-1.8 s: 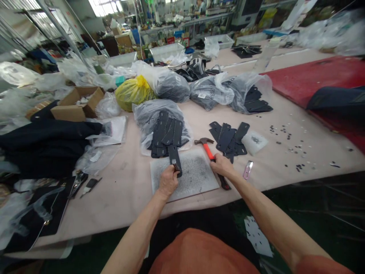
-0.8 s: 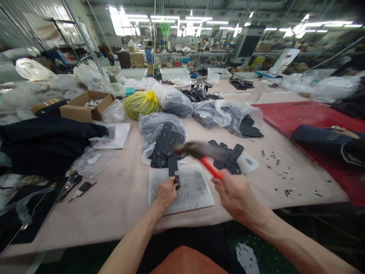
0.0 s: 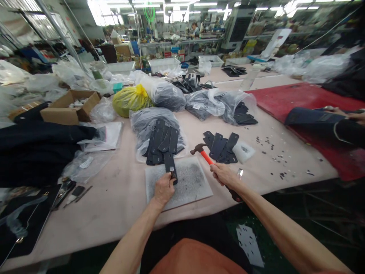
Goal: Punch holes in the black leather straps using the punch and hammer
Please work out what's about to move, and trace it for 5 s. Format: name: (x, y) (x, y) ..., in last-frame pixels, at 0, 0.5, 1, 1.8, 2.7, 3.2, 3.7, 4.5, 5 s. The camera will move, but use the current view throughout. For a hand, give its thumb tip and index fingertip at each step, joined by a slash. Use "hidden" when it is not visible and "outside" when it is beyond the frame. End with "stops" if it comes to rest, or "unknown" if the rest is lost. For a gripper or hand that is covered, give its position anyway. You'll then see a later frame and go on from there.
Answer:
metal hole punch: (172, 173) (167, 170) (158, 171) (149, 171) (149, 169) (150, 169) (148, 169) (152, 171) (152, 170)
black leather strap: (170, 166) (171, 165) (170, 166) (187, 151) (202, 175) (205, 173) (219, 144) (213, 142) (213, 142)
left hand: (172, 179)/(174, 177) (170, 175)/(171, 174) (165, 175)/(168, 172) (157, 173)/(157, 174) (160, 171)/(157, 172) (159, 171)/(157, 172) (158, 171)/(157, 173) (157, 172)/(159, 172) (157, 172)/(160, 172)
right hand: (212, 165)/(212, 170) (177, 182)/(173, 173) (178, 179)/(175, 171) (188, 152)/(188, 151) (212, 172)/(203, 163) (212, 171)/(204, 162) (230, 147)/(226, 136) (180, 144)/(181, 142) (169, 140)/(170, 136)

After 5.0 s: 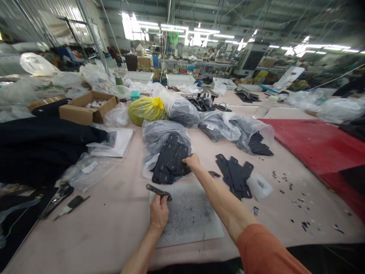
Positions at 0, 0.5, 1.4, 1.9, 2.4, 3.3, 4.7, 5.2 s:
claw hammer with orange and black handle: (215, 175) (215, 175) (215, 175) (215, 175) (215, 175) (215, 175) (231, 177) (216, 194)
metal hole punch: (159, 192) (159, 190) (171, 188) (173, 189) (174, 189) (176, 189) (181, 189) (181, 189)
black leather strap: (182, 160) (185, 209) (181, 217) stops
left hand: (165, 196)/(167, 195) (165, 196)/(166, 195) (176, 192)/(178, 191) (177, 193)/(179, 191) (178, 193)/(180, 191) stops
right hand: (181, 159)/(182, 154) (189, 200)/(189, 201) (185, 210)/(184, 207) (182, 216)/(182, 201) (183, 216)/(183, 201) (184, 216)/(184, 201) (232, 197)/(234, 205) (236, 210)/(240, 216)

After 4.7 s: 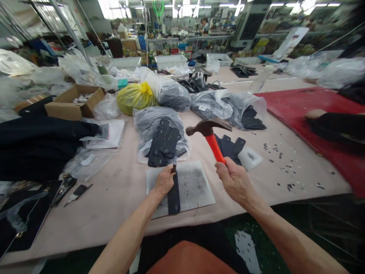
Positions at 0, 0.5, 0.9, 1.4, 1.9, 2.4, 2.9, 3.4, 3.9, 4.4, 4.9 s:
claw hammer with orange and black handle: (217, 151) (202, 168) (202, 172) (207, 160) (210, 166) stops
metal hole punch: (174, 169) (174, 169) (174, 169) (172, 169) (160, 160) (161, 172) (158, 177) (164, 174) (166, 172) (172, 173) (174, 171)
black leather strap: (173, 193) (173, 193) (173, 193) (173, 193) (173, 193) (174, 190) (171, 172) (171, 164) stops
left hand: (172, 174)/(175, 171) (172, 174)/(175, 170) (172, 174)/(175, 171) (172, 173)/(174, 172) (166, 165)/(166, 166) (167, 175)/(169, 173) (166, 181)/(168, 179) (169, 178)/(171, 176) (171, 176)/(174, 173) (173, 177)/(176, 173) (173, 178)/(176, 176)
right hand: (213, 167)/(217, 174) (214, 175)/(218, 181) (214, 174)/(218, 178) (204, 169)/(204, 164) (172, 197)/(173, 181) (174, 215)/(172, 193) (173, 189)/(171, 172) (177, 185)/(174, 172) (178, 183)/(177, 166) (181, 179)/(180, 166) (209, 172)/(211, 170)

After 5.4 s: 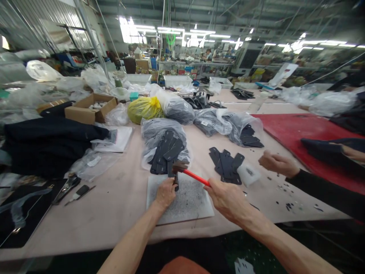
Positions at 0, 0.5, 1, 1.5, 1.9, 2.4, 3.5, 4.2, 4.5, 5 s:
claw hammer with orange and black handle: (202, 181) (211, 168) (218, 174) (214, 179) stops
metal hole punch: (176, 178) (177, 181) (176, 180) (174, 180) (160, 181) (160, 180) (167, 176) (168, 180) stops
black leather strap: (172, 170) (172, 170) (172, 170) (172, 170) (172, 170) (175, 174) (179, 176) (178, 180) (178, 181) (181, 179)
left hand: (174, 185)/(176, 183) (174, 185)/(177, 183) (174, 185)/(177, 183) (174, 182)/(176, 180) (164, 182)/(166, 181) (164, 184)/(167, 182) (177, 182)/(175, 182) (176, 181)/(174, 184) (176, 182)/(175, 185) (181, 182)/(179, 184)
right hand: (209, 184)/(215, 190) (215, 181)/(218, 187) (220, 180)/(222, 187) (181, 184)/(177, 176) (183, 176)/(181, 170) (178, 170)/(179, 170) (185, 200)/(186, 194) (186, 198)/(187, 189) (186, 197)/(183, 193) (191, 190)/(190, 194)

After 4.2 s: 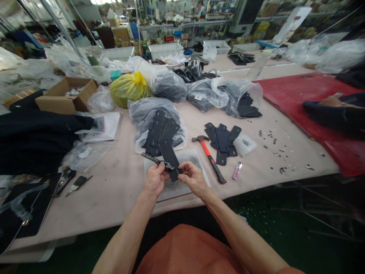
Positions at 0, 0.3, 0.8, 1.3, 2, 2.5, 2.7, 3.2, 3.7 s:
metal hole punch: (160, 161) (160, 162) (161, 161) (151, 161) (159, 160) (170, 166) (172, 168) (150, 166) (150, 166)
black leather strap: (170, 160) (170, 161) (173, 159) (163, 160) (171, 161) (180, 166) (188, 161) (219, 162) (219, 163)
left hand: (167, 161)/(166, 165) (168, 162)/(167, 165) (173, 162)/(172, 164) (161, 162)/(160, 164) (170, 162)/(169, 163) (177, 173)/(179, 171) (179, 174)/(182, 170) (160, 170)/(161, 169) (160, 171)/(160, 169)
right hand: (179, 176)/(180, 168) (179, 175)/(176, 172) (184, 168)/(184, 171) (208, 177)/(207, 172) (219, 188)/(216, 190) (186, 166)/(184, 166) (192, 162)/(190, 160) (234, 150)/(227, 160) (248, 151)/(232, 161)

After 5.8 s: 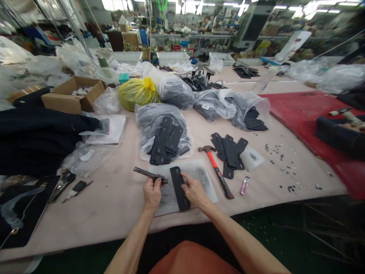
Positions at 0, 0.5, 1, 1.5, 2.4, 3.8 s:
claw hammer with orange and black handle: (216, 167) (216, 167) (216, 167) (216, 167) (216, 167) (189, 163)
metal hole punch: (151, 175) (166, 163) (169, 164) (170, 164) (174, 164) (173, 163)
left hand: (160, 178)/(161, 177) (171, 166)/(173, 165) (174, 167)/(175, 166) stops
right hand: (184, 186)/(180, 175) (181, 181)/(180, 172) (182, 179)/(181, 171) (182, 179)/(181, 171) (204, 177)/(203, 172) (186, 176)/(190, 173)

